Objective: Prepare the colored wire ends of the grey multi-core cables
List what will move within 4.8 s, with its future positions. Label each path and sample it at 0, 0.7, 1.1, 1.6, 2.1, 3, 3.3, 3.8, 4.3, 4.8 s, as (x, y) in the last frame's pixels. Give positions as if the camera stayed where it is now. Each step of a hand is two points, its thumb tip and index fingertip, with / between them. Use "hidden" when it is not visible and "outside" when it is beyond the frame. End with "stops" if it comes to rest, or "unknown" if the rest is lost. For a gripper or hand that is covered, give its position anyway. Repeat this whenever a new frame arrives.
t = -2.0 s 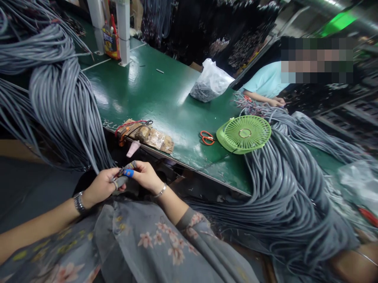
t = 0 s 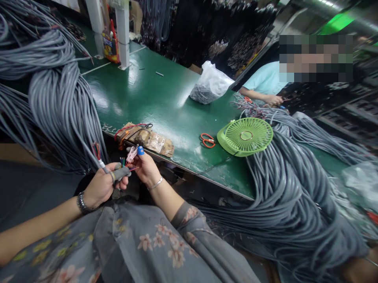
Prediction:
grey multi-core cable with colored wire ends: (104, 167) (101, 172) (101, 170) (104, 167) (102, 175) (103, 171) (103, 177) (104, 176) (109, 184) (98, 176)
left hand: (132, 170)/(126, 176) (128, 174)/(124, 178) (130, 170)/(125, 176) (132, 169)/(127, 175) (132, 175)/(125, 181) (130, 171)/(125, 177) (126, 178)/(123, 182) (129, 177)/(124, 180) (131, 186)/(124, 187) (127, 175)/(121, 178)
right hand: (135, 142)/(129, 152) (137, 143)/(131, 151) (137, 145)/(132, 154) (137, 140)/(130, 150) (138, 143)/(130, 151) (137, 143)/(129, 153) (128, 169)/(126, 169) (125, 178)/(126, 172) (120, 174)/(125, 174) (126, 169)/(130, 171)

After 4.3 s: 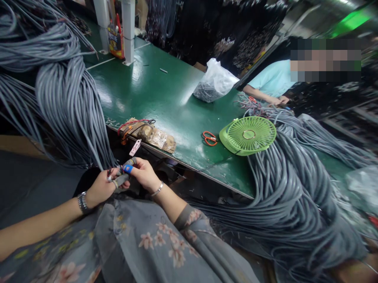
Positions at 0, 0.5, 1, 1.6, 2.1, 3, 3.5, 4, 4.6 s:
grey multi-core cable with colored wire ends: (111, 177) (101, 169) (107, 172) (103, 170) (99, 167) (107, 155) (105, 160) stops
left hand: (132, 179)/(126, 180) (129, 169)/(124, 172) (132, 174)/(127, 179) (128, 173)/(124, 176) (126, 171)/(122, 174) (132, 165)/(125, 169) stops
right hand: (122, 167)/(127, 168) (128, 163)/(132, 165) (127, 163)/(131, 166) (122, 165)/(124, 165) (135, 151)/(133, 162) (138, 137)/(132, 147) (144, 137)/(130, 147) stops

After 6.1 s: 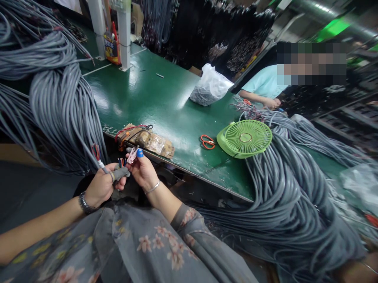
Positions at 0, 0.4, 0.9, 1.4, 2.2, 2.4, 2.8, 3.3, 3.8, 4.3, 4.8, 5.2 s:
grey multi-core cable with colored wire ends: (103, 167) (104, 168) (96, 174) (99, 169) (99, 170) (95, 174) (93, 181) (99, 168) (102, 167) (101, 173) (118, 180) (118, 178)
left hand: (129, 173)/(124, 176) (130, 173)/(125, 177) (126, 176)/(122, 178) (127, 170)/(122, 173) (128, 171)/(122, 176) (125, 174)/(120, 178) (123, 178)/(118, 181) (128, 171)/(123, 174) (129, 172)/(124, 174) (128, 174)/(122, 178) (128, 182)/(126, 183) (130, 184)/(130, 183)
right hand: (135, 146)/(129, 152) (136, 144)/(129, 152) (135, 146)/(130, 153) (135, 143)/(129, 152) (140, 143)/(128, 151) (142, 149)/(131, 158) (139, 155)/(130, 165) (136, 143)/(129, 153) (138, 143)/(129, 152) (139, 151)/(134, 158) (122, 182)/(123, 170) (126, 177)/(128, 176)

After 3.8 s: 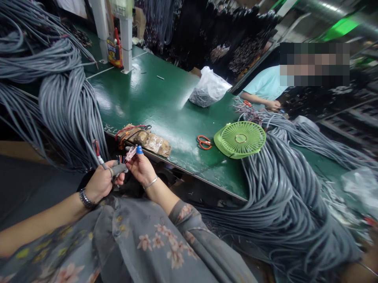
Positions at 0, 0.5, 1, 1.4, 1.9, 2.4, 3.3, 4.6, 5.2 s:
grey multi-core cable with colored wire ends: (103, 164) (103, 169) (118, 176) (118, 174) (120, 174) (118, 167) (119, 173) (119, 167) (119, 176)
left hand: (128, 169)/(124, 171) (127, 171)/(122, 175) (127, 178)/(125, 179) (129, 180)/(129, 179) (126, 184)/(126, 184) (127, 171)/(123, 172) (131, 178)/(125, 182) (125, 173)/(120, 177) (130, 183)/(124, 187)
right hand: (137, 142)/(129, 150) (138, 150)/(134, 157) (121, 177)/(123, 167) (125, 173)/(128, 173) (119, 173)/(128, 173) (123, 170)/(129, 172) (123, 168)/(127, 170) (124, 171)/(129, 173) (119, 173)/(124, 172)

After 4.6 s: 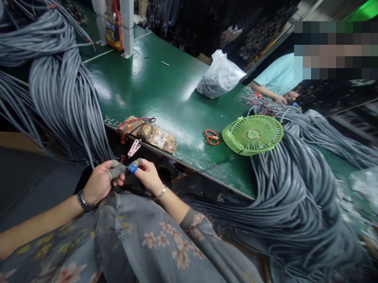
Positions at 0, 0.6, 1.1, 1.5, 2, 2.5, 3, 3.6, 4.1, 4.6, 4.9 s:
grey multi-core cable with colored wire ends: (120, 163) (120, 173) (127, 169) (128, 165) (128, 166) (127, 163) (128, 163) (127, 163) (127, 161) (124, 164) (124, 160)
left hand: (127, 170)/(121, 173) (132, 180)/(126, 183) (131, 171)/(124, 173) (129, 167)/(125, 168) (130, 169)/(124, 171) (131, 166)/(123, 168) (131, 165)/(125, 168) (131, 169)/(123, 173) (131, 166)/(125, 170) (129, 169)/(122, 171) (126, 166)/(121, 168)
right hand: (126, 168)/(131, 169) (121, 170)/(126, 168) (136, 139)/(129, 151) (139, 135)/(127, 145) (145, 135)/(130, 146) (143, 138)/(130, 148) (139, 134)/(128, 143) (139, 137)/(131, 145) (140, 137)/(130, 147) (139, 137)/(130, 146) (140, 139)/(133, 148)

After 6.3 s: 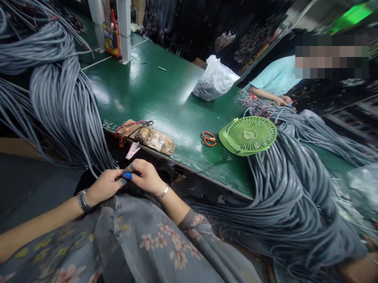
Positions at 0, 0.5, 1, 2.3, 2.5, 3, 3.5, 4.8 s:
grey multi-core cable with colored wire ends: (122, 174) (124, 170) (121, 166) (122, 170) (123, 166) stops
left hand: (130, 181)/(129, 183) (134, 177)/(128, 182) (129, 173)/(128, 178) (127, 176)/(125, 179) (130, 172)/(126, 176) (133, 170)/(129, 174) (128, 172)/(125, 177) (127, 173)/(125, 177)
right hand: (123, 174)/(127, 178) (128, 169)/(130, 170) (123, 166)/(129, 168) (136, 150)/(129, 160) (132, 150)/(131, 159) (138, 138)/(130, 150) stops

